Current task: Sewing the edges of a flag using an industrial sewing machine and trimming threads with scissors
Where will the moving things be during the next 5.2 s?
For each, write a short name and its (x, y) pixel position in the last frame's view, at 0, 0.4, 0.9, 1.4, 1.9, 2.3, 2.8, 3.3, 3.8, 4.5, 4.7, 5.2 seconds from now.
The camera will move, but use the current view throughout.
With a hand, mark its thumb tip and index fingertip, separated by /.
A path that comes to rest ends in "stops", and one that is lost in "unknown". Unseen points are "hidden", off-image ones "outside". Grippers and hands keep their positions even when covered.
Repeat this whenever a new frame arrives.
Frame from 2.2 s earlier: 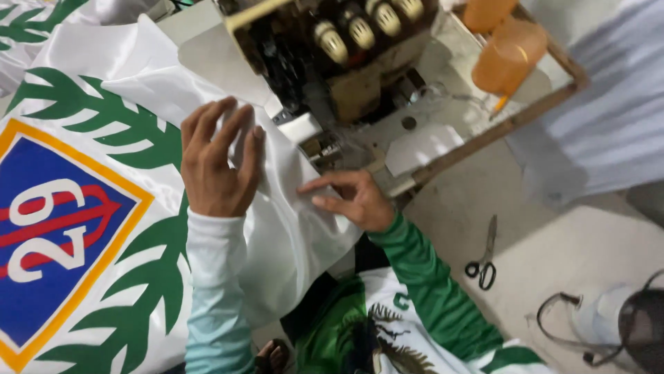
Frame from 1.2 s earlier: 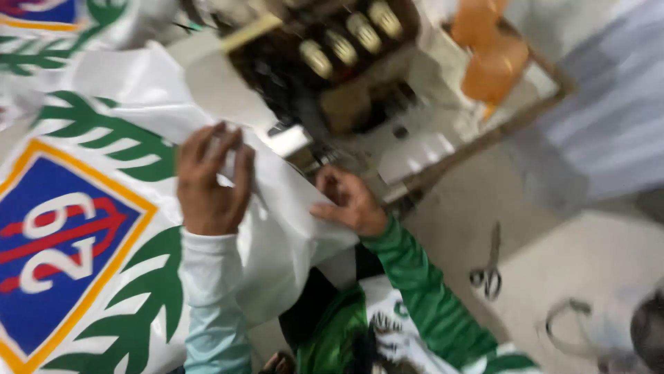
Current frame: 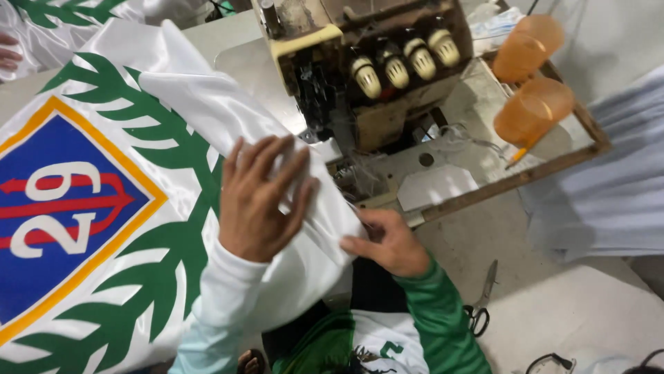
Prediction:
white satin flag with 29 emblem: (145, 197) (165, 154) (167, 146) (179, 138) (181, 136) (167, 143) (165, 152) (167, 146) (171, 143) (174, 140) (172, 136) (157, 162)
left hand: (312, 178)/(306, 149) (315, 154)/(316, 133) (314, 139)/(309, 117) (314, 131)/(305, 108) (312, 133)/(304, 104) (307, 136)/(298, 108) (309, 137)/(303, 123) (319, 144)/(303, 128) (315, 145)/(303, 123) (303, 132)/(298, 105) (298, 126)/(294, 97) (295, 140)/(290, 127)
right hand: (334, 241)/(334, 233) (325, 132)/(336, 137) (344, 122)/(339, 128) (339, 114)/(339, 126) (338, 117)/(336, 125) (338, 124)/(338, 131) (333, 184)/(333, 172) (342, 189)/(329, 188) (339, 189)/(326, 189) (332, 177)/(319, 168) (328, 173)/(314, 165) (333, 232)/(324, 233)

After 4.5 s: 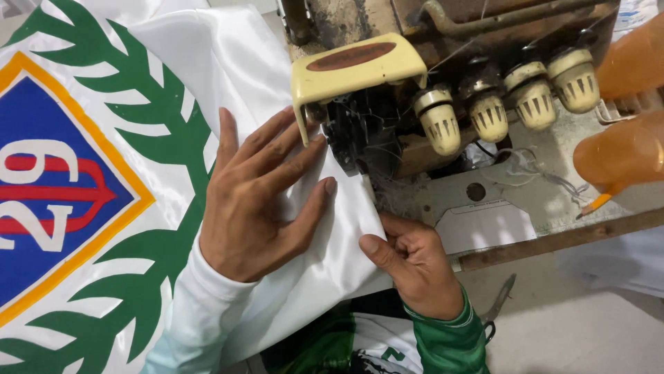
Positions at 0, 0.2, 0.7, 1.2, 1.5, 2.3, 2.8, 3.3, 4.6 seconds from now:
white satin flag with 29 emblem: (140, 187) (136, 182) (118, 210) (116, 237) (138, 214) (134, 181) (125, 166) (117, 158) (113, 207)
left hand: (330, 182)/(328, 140) (325, 173)/(323, 126) (319, 196)/(312, 177) (328, 275)/(321, 215) (326, 264)/(316, 205) (309, 205)/(312, 148) (299, 178)/(305, 117) (286, 149)/(296, 83) (338, 259)/(320, 218)
right hand: (364, 241)/(344, 211) (359, 237)/(338, 210) (354, 297)/(340, 285) (379, 357)/(347, 321) (376, 340)/(348, 324) (365, 306)/(337, 285) (359, 284)/(332, 257) (350, 266)/(329, 237) (370, 279)/(370, 278)

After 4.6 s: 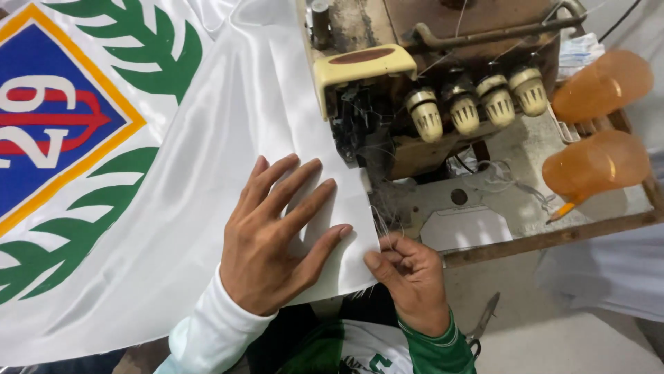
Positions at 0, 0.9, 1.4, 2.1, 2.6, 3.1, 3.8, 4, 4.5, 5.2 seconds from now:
white satin flag with 29 emblem: (156, 171) (184, 141) (181, 135) (199, 131) (187, 132) (196, 124) (206, 112) (204, 110) (169, 112) (118, 124)
left hand: (346, 224)/(332, 187) (338, 183)/(328, 146) (334, 170)/(327, 134) (358, 226)/(354, 205) (354, 223)/(359, 202) (358, 240)/(366, 203) (360, 236)/(364, 186) (361, 231)/(362, 182) (352, 224)/(352, 173) (342, 225)/(339, 161)
right hand: (368, 256)/(367, 258) (358, 226)/(362, 233) (360, 219)/(370, 233) (398, 186)/(402, 202) (378, 202)/(376, 193) (378, 198)/(380, 189) (376, 207)/(384, 181) (435, 207)/(444, 189) (511, 219)/(508, 231) (501, 220)/(498, 220)

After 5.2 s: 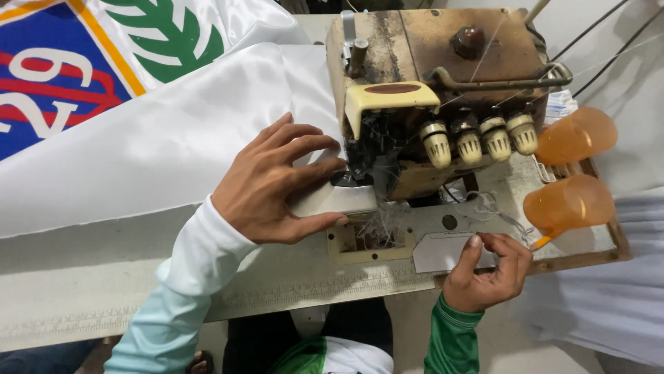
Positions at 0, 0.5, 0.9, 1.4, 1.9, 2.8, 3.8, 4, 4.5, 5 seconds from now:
white satin flag with 29 emblem: (156, 109) (114, 127) (93, 142) (80, 175) (87, 232) (120, 299) (113, 321) (110, 309) (194, 220) (203, 210)
left hand: (346, 224)/(347, 167) (344, 226)/(339, 158) (349, 227)/(333, 153) (365, 238)/(310, 171) (134, 222)/(97, 180) (326, 276)/(293, 216) (308, 228)/(311, 192) (316, 257)/(325, 213) (362, 241)/(363, 195) (364, 232)/(359, 186)
right hand: (482, 236)/(479, 236) (478, 239)/(477, 237) (475, 247)/(476, 242) (347, 301)/(344, 297) (224, 300)/(250, 308) (326, 291)/(311, 269) (305, 315)/(313, 329) (307, 342)/(318, 359) (357, 328)/(376, 353) (360, 323)/(375, 348)

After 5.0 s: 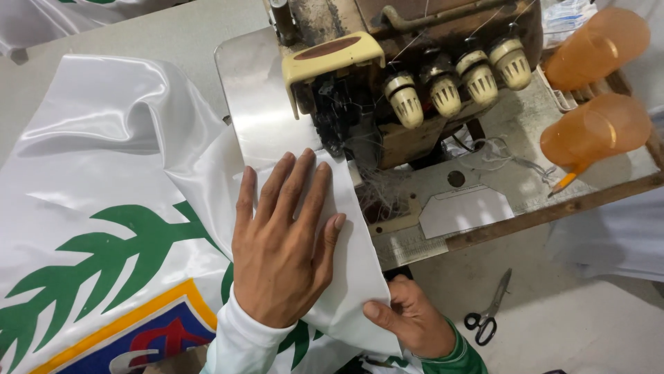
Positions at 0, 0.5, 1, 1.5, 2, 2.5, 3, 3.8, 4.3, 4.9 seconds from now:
white satin flag with 29 emblem: (171, 223) (173, 216) (179, 205) (177, 199) (179, 193) (176, 185) (169, 230) (179, 237) (184, 229) (182, 210)
left hand: (340, 215)/(326, 165) (332, 204)/(320, 157) (325, 184)/(315, 135) (320, 181)/(312, 118) (311, 155)/(307, 95) (295, 119)/(292, 61) (294, 175)/(291, 141) (316, 203)/(304, 142) (316, 197)/(303, 135) (305, 164)/(294, 105)
right hand: (366, 302)/(387, 324) (376, 308)/(400, 329) (369, 295)/(375, 316) (367, 282)/(386, 302) (359, 258)/(339, 252) (346, 220)/(325, 215) (344, 297)/(344, 310) (385, 336)/(361, 334) (387, 341)/(369, 344) (372, 307)/(354, 317)

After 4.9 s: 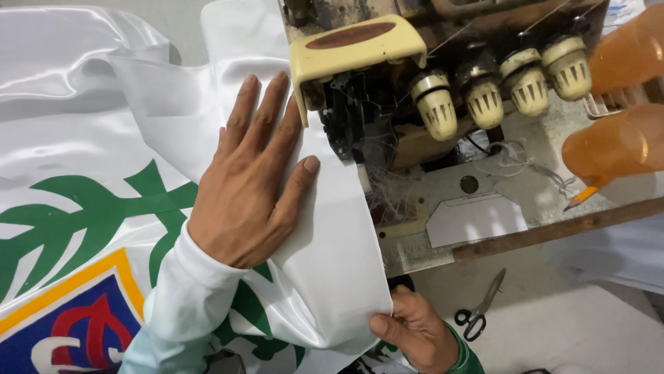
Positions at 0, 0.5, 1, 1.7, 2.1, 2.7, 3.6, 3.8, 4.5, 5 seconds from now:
white satin flag with 29 emblem: (166, 203) (157, 182) (149, 167) (166, 241) (156, 293) (170, 240) (157, 208) (158, 200) (143, 177) (134, 179)
left hand: (311, 158)/(301, 87) (299, 118)/(293, 48) (290, 75)/(283, 8) (159, 298)/(145, 248) (315, 243)/(299, 176) (314, 207)/(302, 140) (299, 148)/(294, 81) (294, 133)/(293, 69) (275, 84)/(278, 27) (269, 43)/outside
right hand: (373, 313)/(353, 322) (361, 282)/(334, 266) (353, 236)/(328, 221) (335, 342)/(354, 362) (383, 372)/(363, 361) (380, 369)/outside (368, 328)/(349, 331) (365, 314)/(339, 299) (352, 274)/(325, 254) (354, 249)/(335, 226)

